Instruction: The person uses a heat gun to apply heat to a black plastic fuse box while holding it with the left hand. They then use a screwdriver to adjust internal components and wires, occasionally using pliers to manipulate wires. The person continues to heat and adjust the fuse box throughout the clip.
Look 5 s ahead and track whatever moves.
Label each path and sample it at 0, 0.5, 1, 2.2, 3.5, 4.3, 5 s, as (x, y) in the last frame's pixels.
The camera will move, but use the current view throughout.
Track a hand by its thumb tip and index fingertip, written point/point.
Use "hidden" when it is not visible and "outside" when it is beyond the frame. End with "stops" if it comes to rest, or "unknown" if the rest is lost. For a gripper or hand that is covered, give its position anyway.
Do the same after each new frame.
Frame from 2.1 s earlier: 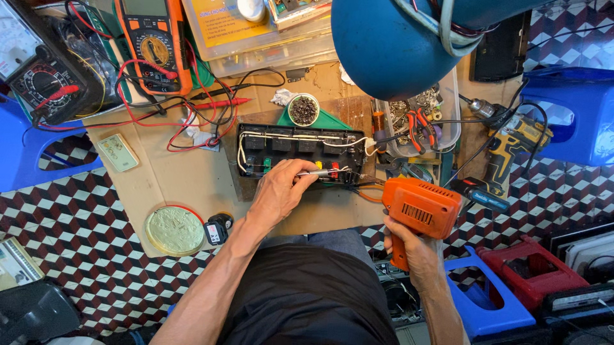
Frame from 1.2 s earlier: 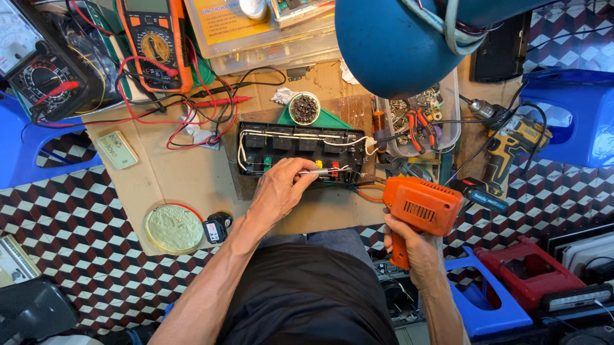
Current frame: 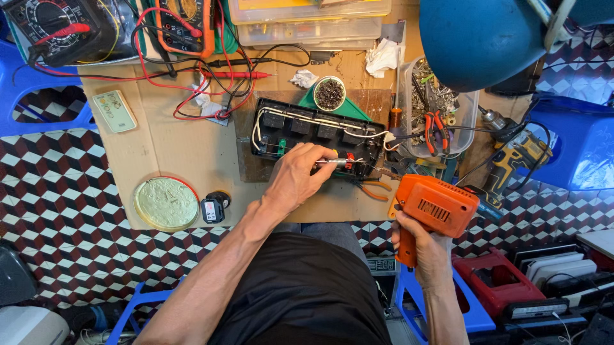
small silver cylindrical component: (335, 161) (322, 166) hidden (256, 178) (341, 150) stops
left hand: (333, 165)/(332, 155) (317, 156)/(319, 155) (287, 199)/(285, 184) (263, 180)/(266, 170) (347, 154)/(347, 141) (347, 159)/(347, 144) (344, 160)/(348, 147)
right hand: (401, 215)/(400, 211) (401, 215)/(398, 209) (404, 214)/(398, 210) (409, 215)/(406, 208) stops

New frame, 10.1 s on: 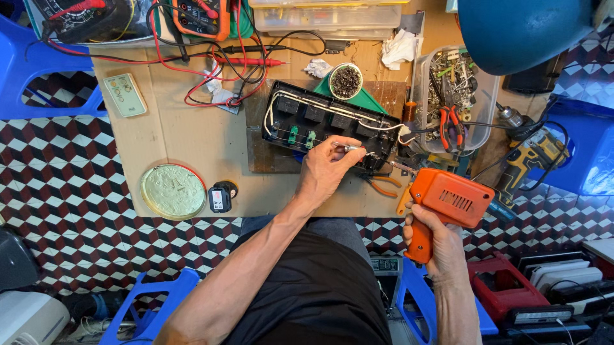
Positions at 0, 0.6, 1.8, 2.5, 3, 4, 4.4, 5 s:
orange soldering gun: (449, 200) (459, 206) (479, 222) (569, 278) outside outside outside outside
small silver cylindrical component: (351, 148) (347, 149) (352, 146) (370, 131) (408, 132) (453, 131) (515, 120) (486, 138)
black plastic fuse box: (330, 125) (332, 123) (336, 121) (346, 108) stops
left hand: (361, 153)/(359, 145) (361, 152)/(353, 150) (362, 145)/(356, 142) (364, 123)/(362, 141) (397, 134)/(397, 134) (442, 134)/(442, 130) (496, 129)/(508, 124) (479, 140)/(470, 132)
right hand: (417, 208)/(413, 202) (424, 210)/(420, 201) (432, 217)/(426, 209) (479, 229)/(495, 221) outside outside outside (507, 149)/(502, 140)

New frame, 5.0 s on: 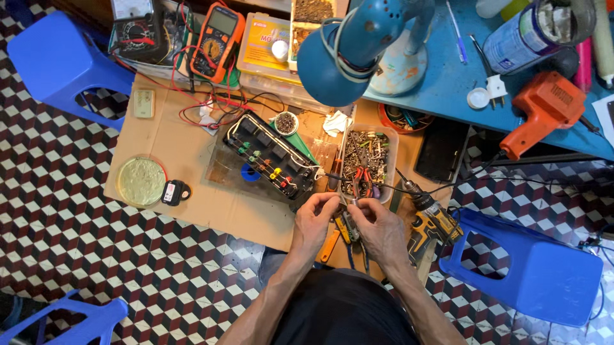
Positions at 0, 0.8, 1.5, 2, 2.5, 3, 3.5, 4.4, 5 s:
orange soldering gun: (547, 105) (547, 105) (547, 105) (547, 105) (569, 123) (342, 160) (348, 118) (348, 107) (351, 116)
small silver cylindrical component: (343, 201) (356, 230) (335, 196) hidden hidden hidden hidden hidden hidden
left hand: (337, 201)/(338, 197) (310, 167)/(313, 173) (317, 211)/(320, 204) (343, 213)/(345, 210) (315, 246)/(316, 239) (307, 246)/(309, 239) (279, 246)/(282, 241) (299, 229)/(301, 224) (425, 187)/(418, 181)
right hand: (351, 210)/(356, 207) (356, 232)/(356, 235) (337, 203)/(344, 196) (499, 160)/(488, 167) (522, 159)/(512, 158) (356, 184)/(353, 190) (349, 134)/(344, 139) (340, 140)/(349, 134) (568, 126)/(563, 117)

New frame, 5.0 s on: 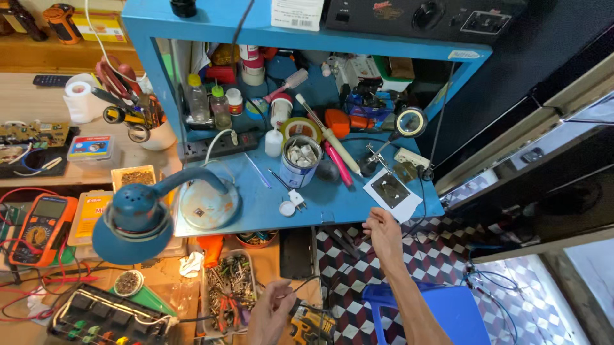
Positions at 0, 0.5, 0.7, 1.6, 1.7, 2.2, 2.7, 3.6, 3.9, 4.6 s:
orange soldering gun with wrapped cord: (342, 123) (342, 123) (342, 123) (366, 116) (363, 112) (358, 108) (342, 102) (328, 184) (327, 195) (304, 237)
helping-hands magnifier stand: (390, 142) (390, 142) (390, 142) (401, 140) (402, 137) (406, 137) (402, 132) (393, 116) stops
left hand: (289, 295)/(288, 289) (343, 292)/(339, 285) (355, 284)/(351, 277) (368, 125)/(348, 95) (365, 122)/(344, 93) (359, 116)/(348, 85) (352, 113)/(332, 82) (337, 182)/(329, 175) (328, 196)/(327, 186) (299, 264)/(318, 216)
right hand: (370, 218)/(369, 211) (419, 193)/(416, 187) (411, 186)/(412, 176) (379, 160)/(377, 147) (378, 157)/(378, 144) (384, 157)/(382, 148) (382, 153)/(379, 143) (332, 124)/(330, 116) (331, 81)/(326, 72) (406, 99)/(405, 94)

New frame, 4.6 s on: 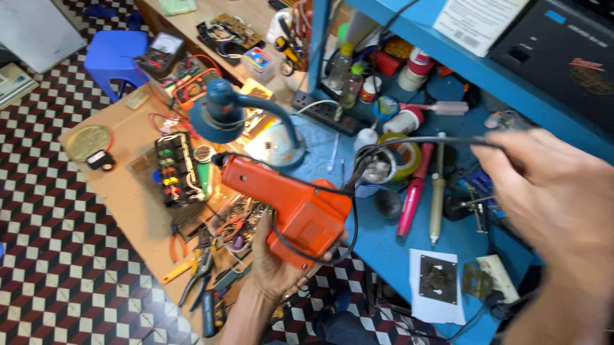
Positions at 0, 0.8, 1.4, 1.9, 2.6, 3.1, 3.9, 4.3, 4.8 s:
orange soldering gun with wrapped cord: (293, 206) (231, 245) (341, 247) (351, 219) (367, 193) (356, 196) (360, 197) (364, 196) (366, 204)
left hand: (262, 212)/(316, 199) (232, 273)/(255, 229) (341, 272)/(321, 212) (359, 239)/(334, 194) (372, 204)/(366, 185) (363, 205)/(351, 189) (369, 205)/(354, 189) (374, 206)/(357, 191) (376, 219)/(350, 180)
right hand: (482, 154)/(487, 149) (562, 182)/(560, 182) outside outside (489, 228)/(486, 223) (456, 197)/(460, 194) (463, 204)/(457, 206) (472, 206)/(465, 210) (540, 235)/(551, 227)

